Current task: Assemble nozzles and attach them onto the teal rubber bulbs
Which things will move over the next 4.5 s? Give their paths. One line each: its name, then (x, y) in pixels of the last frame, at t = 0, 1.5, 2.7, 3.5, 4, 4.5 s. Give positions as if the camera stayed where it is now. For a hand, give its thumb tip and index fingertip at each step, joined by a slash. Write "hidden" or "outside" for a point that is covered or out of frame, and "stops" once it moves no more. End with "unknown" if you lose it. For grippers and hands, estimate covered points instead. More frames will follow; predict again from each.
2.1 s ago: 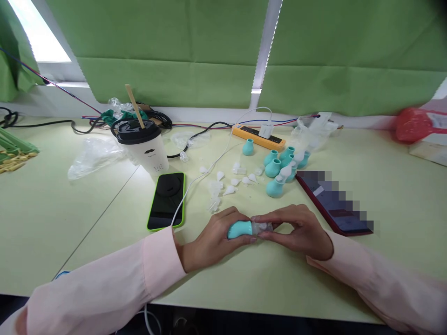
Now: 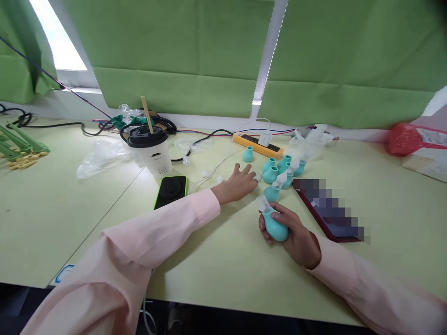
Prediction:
teal rubber bulb: (276, 226) (282, 229) (282, 238) (285, 238) (275, 215) (239, 158)
clear plastic nozzle body: (263, 205) (262, 211) (265, 218) (269, 227) (268, 197) (243, 149)
white cone nozzle tip: hidden (254, 200) (257, 206) (259, 216) (261, 186) (245, 144)
left hand: (249, 183)/(254, 186) (256, 202)/(258, 200) (259, 205)/(269, 214) (268, 212)/(280, 214) (276, 196)/(278, 183) (251, 152)/(249, 148)
right hand: (272, 212)/(267, 214) (268, 224)/(265, 212) (270, 221)/(260, 222) (271, 239)/(267, 221) (281, 230)/(270, 206) (265, 230)/(259, 216)

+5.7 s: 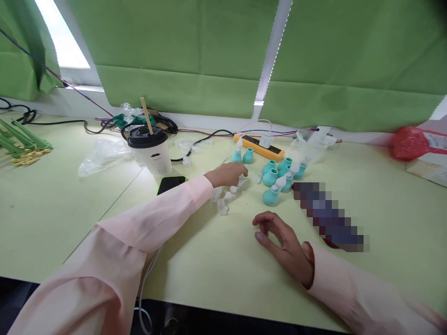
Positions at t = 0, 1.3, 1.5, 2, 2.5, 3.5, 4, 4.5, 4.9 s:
clear plastic nozzle body: hidden (255, 236) (253, 232) (256, 233) (256, 233) (261, 228) stops
left hand: (236, 179)/(246, 176) (242, 197)/(247, 195) (239, 197)/(243, 193) (232, 197)/(234, 195) (229, 200)/(234, 206) (252, 225)/(250, 219) (256, 228)/(255, 227) (255, 231)/(256, 226) (253, 230)/(258, 228)
right hand: (257, 234)/(256, 225) (252, 243)/(246, 235) (253, 239)/(246, 228) (253, 234)/(250, 229) (255, 238)/(251, 228) (261, 228)/(259, 230) (258, 230)/(258, 231) (258, 228)/(257, 230) (260, 227)/(257, 235)

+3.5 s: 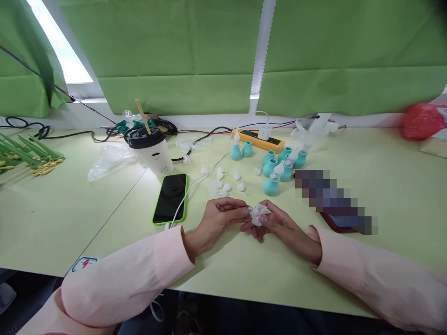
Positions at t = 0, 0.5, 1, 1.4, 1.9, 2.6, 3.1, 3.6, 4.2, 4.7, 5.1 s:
teal rubber bulb: (268, 159) (268, 159) (268, 159) (268, 159) (268, 159) (268, 159) (268, 159) (269, 157) (238, 203) (238, 221) (238, 224)
clear plastic nozzle body: (259, 214) (258, 215) (257, 215) (258, 215) (259, 213) (263, 213) (263, 222) (262, 221) (269, 212) (265, 221) (260, 226)
small white valve plug: (251, 211) (251, 213) (252, 212) hidden hidden hidden hidden hidden hidden (265, 217) (262, 228)
left hand: (249, 211)/(248, 207) (253, 214)/(253, 214) (252, 217)/(254, 212) (250, 216)/(256, 214) (243, 218)/(261, 205) (240, 199)/(252, 186) (269, 159)/(277, 147) (271, 156)/(270, 152) (253, 206)/(249, 197) (258, 236)/(250, 223) (255, 238)/(249, 223)
right hand: (258, 214)/(257, 216) (256, 216)/(256, 218) (256, 214)/(256, 217) (257, 213)/(256, 221) (260, 210)/(252, 216) (262, 209)/(260, 215) (262, 224)/(262, 224) (262, 225)/(262, 224) (269, 215)/(266, 212) (262, 226)/(258, 218) (261, 231)/(253, 223)

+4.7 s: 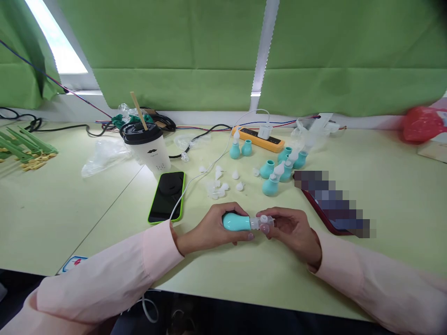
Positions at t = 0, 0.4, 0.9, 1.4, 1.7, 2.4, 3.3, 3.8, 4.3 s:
teal rubber bulb: (236, 222) (235, 225) (235, 226) (238, 228) (240, 235) (269, 226) (283, 228) (286, 234) (284, 238)
clear plastic nozzle body: (263, 223) (259, 229) (256, 227) (258, 224) (259, 224) (266, 201) (260, 220) (262, 223) (261, 228)
white cone nozzle tip: (240, 186) (240, 186) (240, 186) (240, 186) (240, 186) (240, 186) (249, 206) (248, 218) (248, 222)
small white valve plug: (264, 219) (260, 230) (256, 225) (258, 221) (260, 214) (264, 201) hidden hidden hidden
left hand: (256, 238)/(248, 225) (252, 241)/(247, 225) (253, 238)/(246, 227) (255, 236)/(250, 223) (261, 247)/(256, 229) (222, 182)/(226, 175) (253, 214)/(253, 192) (251, 227)/(246, 216) (252, 230)/(247, 223)
right hand: (260, 228)/(257, 220) (259, 234)/(251, 225) (253, 234)/(248, 225) (251, 233)/(253, 229) (255, 219)/(257, 233) (267, 204)/(260, 207) (263, 229)/(261, 220) (265, 231)/(261, 220) (263, 234)/(260, 225)

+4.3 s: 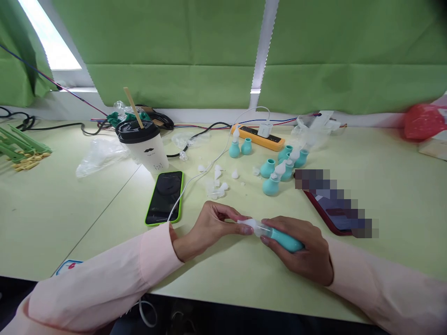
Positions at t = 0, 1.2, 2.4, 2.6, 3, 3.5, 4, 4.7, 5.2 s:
teal rubber bulb: (286, 241) (279, 213) (238, 162) (234, 156) stops
clear plastic nozzle body: (262, 230) (270, 191) (239, 150) (235, 145) stops
white cone nozzle tip: (249, 224) (263, 177) (239, 142) (236, 138) stops
clear plastic nozzle body: (256, 171) (256, 171) (256, 171) (256, 179) (257, 194) (259, 218) (265, 218) (266, 218) (262, 222)
small white valve plug: hidden hidden hidden hidden hidden hidden hidden (259, 209) (255, 220)
left hand: (253, 233)/(248, 225) (273, 188)/(273, 182) (253, 149)/(258, 132) (259, 176)/(272, 155) (261, 174)/(262, 158) (272, 236)/(286, 201) (243, 181)/(247, 176) (260, 211)/(258, 207) (257, 225)/(259, 220)
right hand: (265, 237)/(261, 227) (293, 238)/(268, 219) (281, 235)/(264, 219) (280, 236)/(264, 220) (280, 236)/(264, 219) (271, 225)/(261, 211) (262, 216)/(255, 212) (267, 220)/(259, 214) (262, 225)/(258, 218)

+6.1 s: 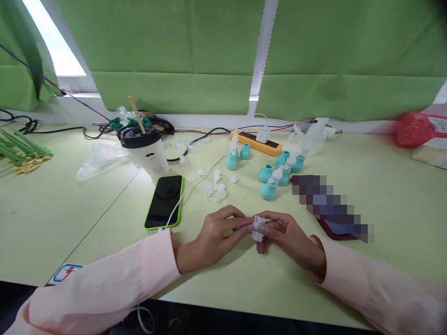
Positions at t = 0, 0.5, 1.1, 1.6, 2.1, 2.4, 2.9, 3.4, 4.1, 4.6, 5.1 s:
teal rubber bulb: (265, 174) (265, 174) (265, 174) (265, 174) (261, 171) (240, 177) (236, 224) (235, 230) (236, 231) (245, 233) (272, 235)
clear plastic nozzle body: (259, 228) (259, 229) (261, 223) (267, 225) (266, 229) (273, 226) (264, 225) (258, 234) (258, 232) (267, 223) (274, 211)
small white valve plug: (254, 225) hidden hidden hidden hidden hidden (266, 222) (260, 236) (258, 229) (265, 221) (271, 212)
left hand: (251, 228)/(257, 223) (247, 243)/(246, 238) (248, 240)/(266, 208) (264, 164)/(273, 149) (263, 171)/(263, 165) (244, 177)/(240, 170) (248, 229)/(253, 225) (250, 244)/(249, 232) (253, 244)/(251, 234) (261, 253)/(256, 224) (226, 183)/(229, 173)
right hand: (257, 226)/(252, 223) (257, 226)/(251, 229) (262, 218)/(254, 221) (267, 221)/(261, 220) (268, 226)/(263, 223) (271, 225)/(269, 221) (262, 231)/(261, 219) (260, 241)/(251, 235) (256, 238)/(250, 228) (257, 235)/(254, 228) (273, 216)/(266, 221)

